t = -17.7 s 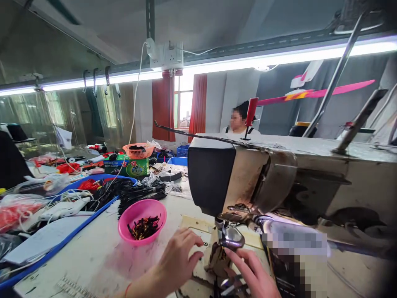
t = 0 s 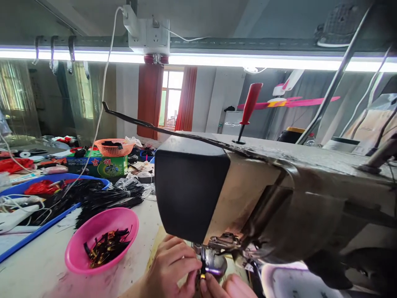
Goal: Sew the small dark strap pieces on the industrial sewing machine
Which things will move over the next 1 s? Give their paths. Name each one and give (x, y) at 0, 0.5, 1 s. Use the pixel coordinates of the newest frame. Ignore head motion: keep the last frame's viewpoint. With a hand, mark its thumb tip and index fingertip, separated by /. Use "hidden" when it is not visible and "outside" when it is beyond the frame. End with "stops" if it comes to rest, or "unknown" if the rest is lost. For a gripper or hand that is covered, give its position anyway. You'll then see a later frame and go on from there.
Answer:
small dark strap with gold fitting: (203, 269) (202, 262) (200, 260)
left hand: (192, 263)/(202, 269) (190, 258)/(203, 263) (210, 236)/(211, 240)

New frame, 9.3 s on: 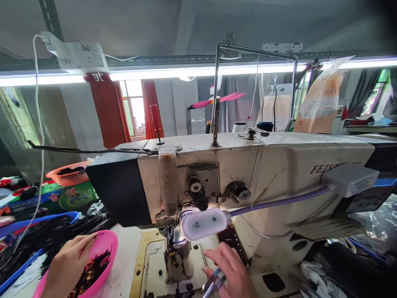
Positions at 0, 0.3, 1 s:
metal thread snips: (213, 283) (195, 281) hidden
left hand: (98, 236)/(102, 238) (140, 265)/(150, 250) (167, 258)/(175, 250)
right hand: (211, 262)/(201, 254) (180, 269)/(176, 266) unknown

